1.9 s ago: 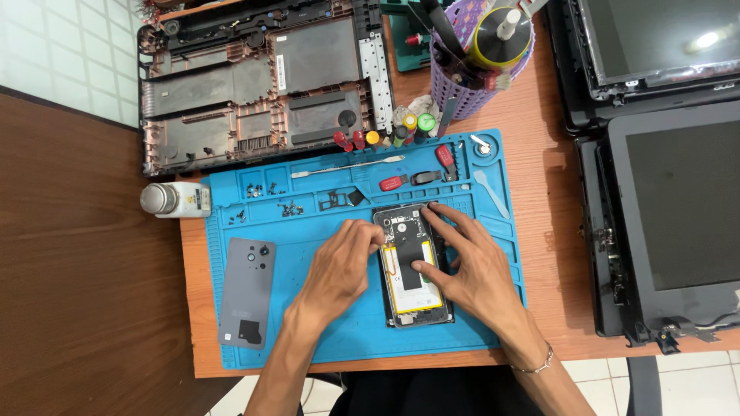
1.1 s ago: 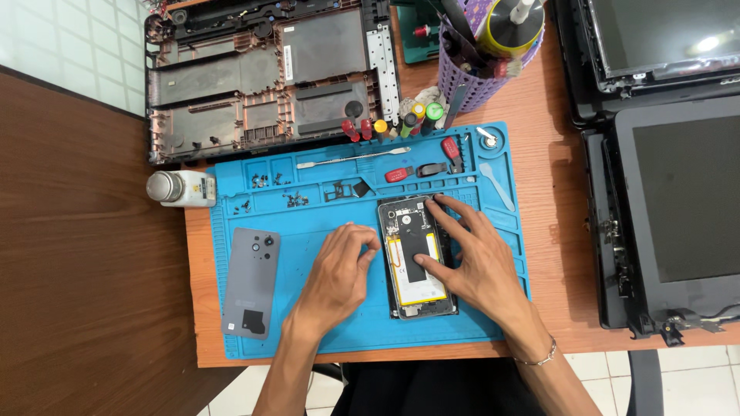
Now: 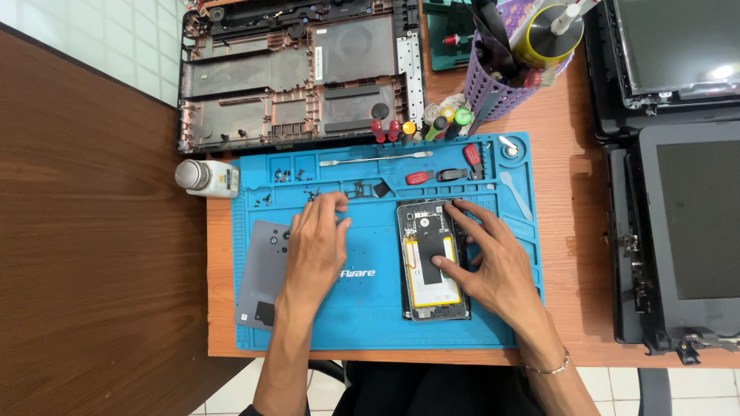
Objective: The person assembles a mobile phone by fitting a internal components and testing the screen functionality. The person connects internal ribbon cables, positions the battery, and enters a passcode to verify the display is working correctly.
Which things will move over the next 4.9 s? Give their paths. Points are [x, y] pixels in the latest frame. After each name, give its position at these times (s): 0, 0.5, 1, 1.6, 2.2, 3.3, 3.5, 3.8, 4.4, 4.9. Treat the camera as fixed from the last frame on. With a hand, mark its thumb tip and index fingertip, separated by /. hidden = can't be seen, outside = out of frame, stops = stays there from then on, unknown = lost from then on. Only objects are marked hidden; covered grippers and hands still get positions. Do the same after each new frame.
left hand: [347, 222]/[343, 202] [342, 214]/[349, 206] [400, 268]/[404, 248] [400, 267]/[405, 254] [399, 263]/[403, 253] [396, 262]/[390, 266] [398, 263]/[390, 265] [392, 262]/[393, 260] [394, 258]/[393, 259] [400, 264]/[402, 259]

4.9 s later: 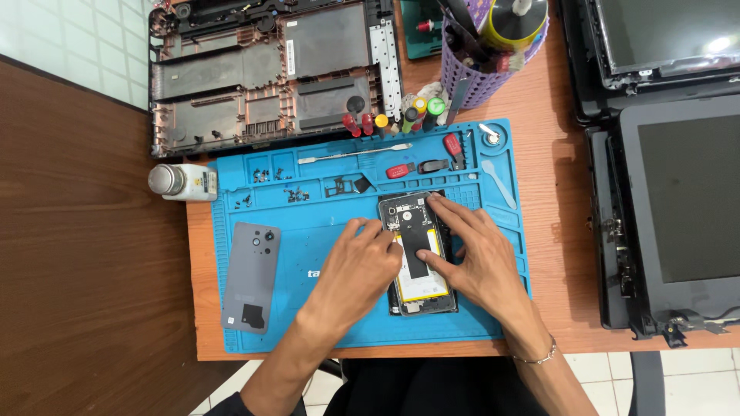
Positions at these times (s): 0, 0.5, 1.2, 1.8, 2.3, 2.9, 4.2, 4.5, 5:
right hand: [420, 258]/[429, 197] [421, 259]/[430, 197] [422, 259]/[430, 196] [421, 259]/[430, 197] [421, 260]/[430, 198] [420, 259]/[429, 199] [394, 262]/[433, 202] stops

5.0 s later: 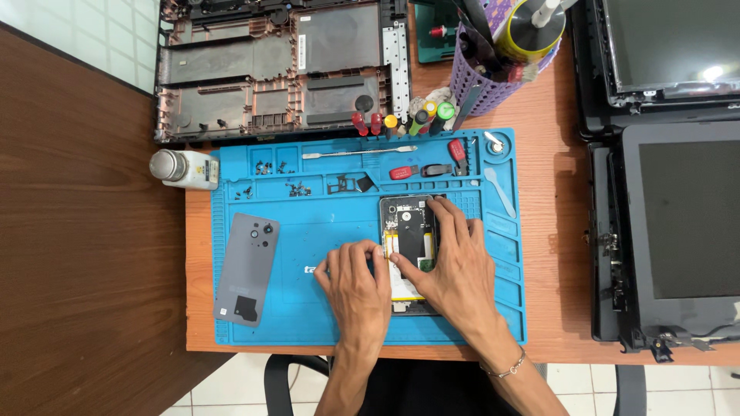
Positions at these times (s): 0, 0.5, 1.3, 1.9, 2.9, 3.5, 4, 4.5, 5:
small clear plastic film: hidden hidden hidden [378, 243] [377, 225] [376, 209] [348, 203] [340, 208] [338, 213]
left hand: [380, 251]/[373, 250] [376, 243]/[371, 244] [386, 248]/[380, 245] [373, 242]/[369, 244] [367, 217]/[364, 221] [365, 197]/[362, 199] [341, 197]/[335, 195] [330, 218]/[334, 211] [366, 261]/[363, 254]

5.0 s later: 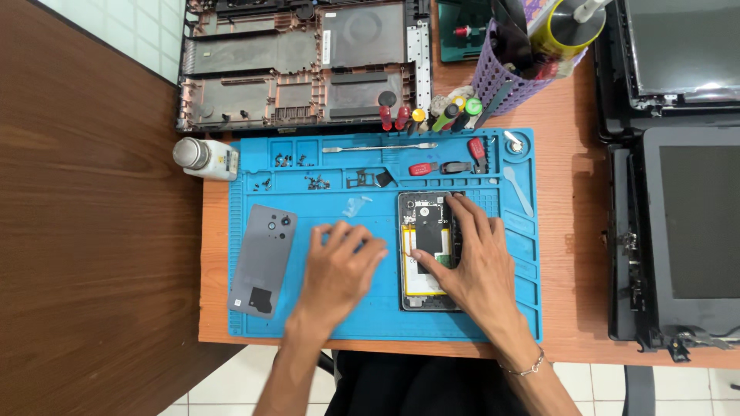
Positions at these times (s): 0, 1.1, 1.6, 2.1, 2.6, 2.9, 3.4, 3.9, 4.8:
left hand: [384, 254]/[382, 247] [414, 268]/[408, 260] [413, 258]/[406, 252] [405, 242]/[407, 223] [410, 235]/[410, 230] [409, 238]/[412, 232] [390, 232]/[390, 227] [360, 208]/[351, 207] [384, 225]/[389, 224]
right hand: [411, 259]/[453, 200] [419, 294]/[464, 214] [419, 294]/[465, 215] [420, 296]/[465, 215] [421, 294]/[464, 214] [424, 294]/[464, 213] [425, 293]/[464, 212] [426, 292]/[463, 215] [445, 285]/[467, 206]

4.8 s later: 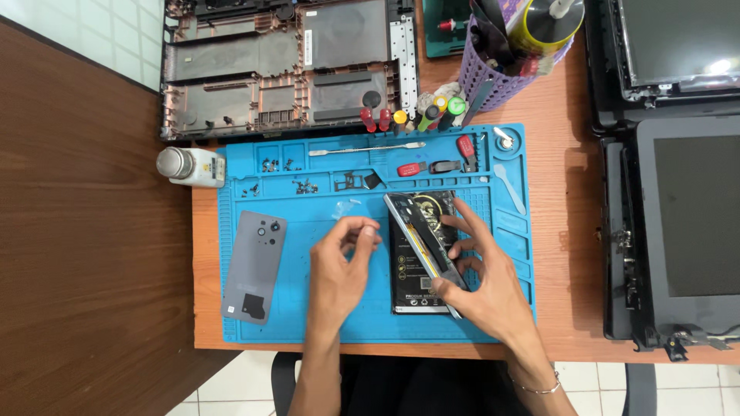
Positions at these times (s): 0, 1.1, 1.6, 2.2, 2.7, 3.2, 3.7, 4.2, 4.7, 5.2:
smartphone with back cover removed: [425, 252] [429, 250] [459, 232] [455, 238] [438, 245] [437, 260] [446, 255] [457, 252] [456, 252] [463, 224]
left hand: [371, 226]/[377, 225] [331, 217]/[331, 224] [329, 214]/[331, 215] [338, 221]/[348, 218] [358, 239]/[368, 258] [414, 266]/[413, 253] [426, 298]/[417, 277] [424, 303]/[415, 284] [416, 289]/[411, 277] [425, 260]/[417, 251]
right hand: [434, 286]/[456, 203] [444, 281]/[449, 209] [498, 248]/[463, 221] [510, 245]/[463, 227] [502, 252]/[437, 244] [467, 307]/[437, 237] [436, 325]/[479, 222] [433, 317]/[509, 222] [433, 316]/[512, 220] [444, 300]/[521, 182]

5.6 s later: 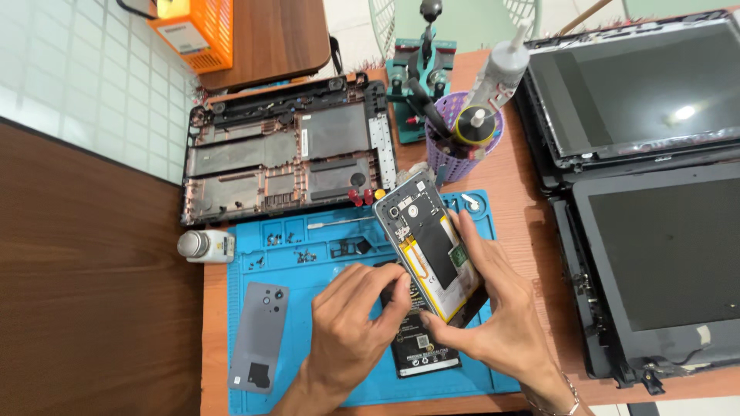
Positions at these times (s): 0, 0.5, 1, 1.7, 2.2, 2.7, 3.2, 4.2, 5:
smartphone with back cover removed: [431, 248] [435, 235] [439, 221] [420, 235] [417, 234] [434, 237] [429, 231] [424, 247] [440, 220]
left hand: [406, 280]/[398, 275] [416, 263]/[410, 255] [421, 257]/[415, 243] [409, 256]/[403, 251] [388, 237]/[383, 231] [404, 229]/[402, 224] [384, 223]/[393, 212] [404, 238]/[402, 222] [399, 214]/[417, 193]
right hand: [426, 318]/[466, 208] [438, 307]/[471, 190] [429, 282]/[482, 179] [428, 296]/[447, 197] [422, 295]/[442, 199] [448, 282]/[448, 196] [429, 291]/[461, 191] [431, 306]/[420, 198] [424, 278]/[469, 177]

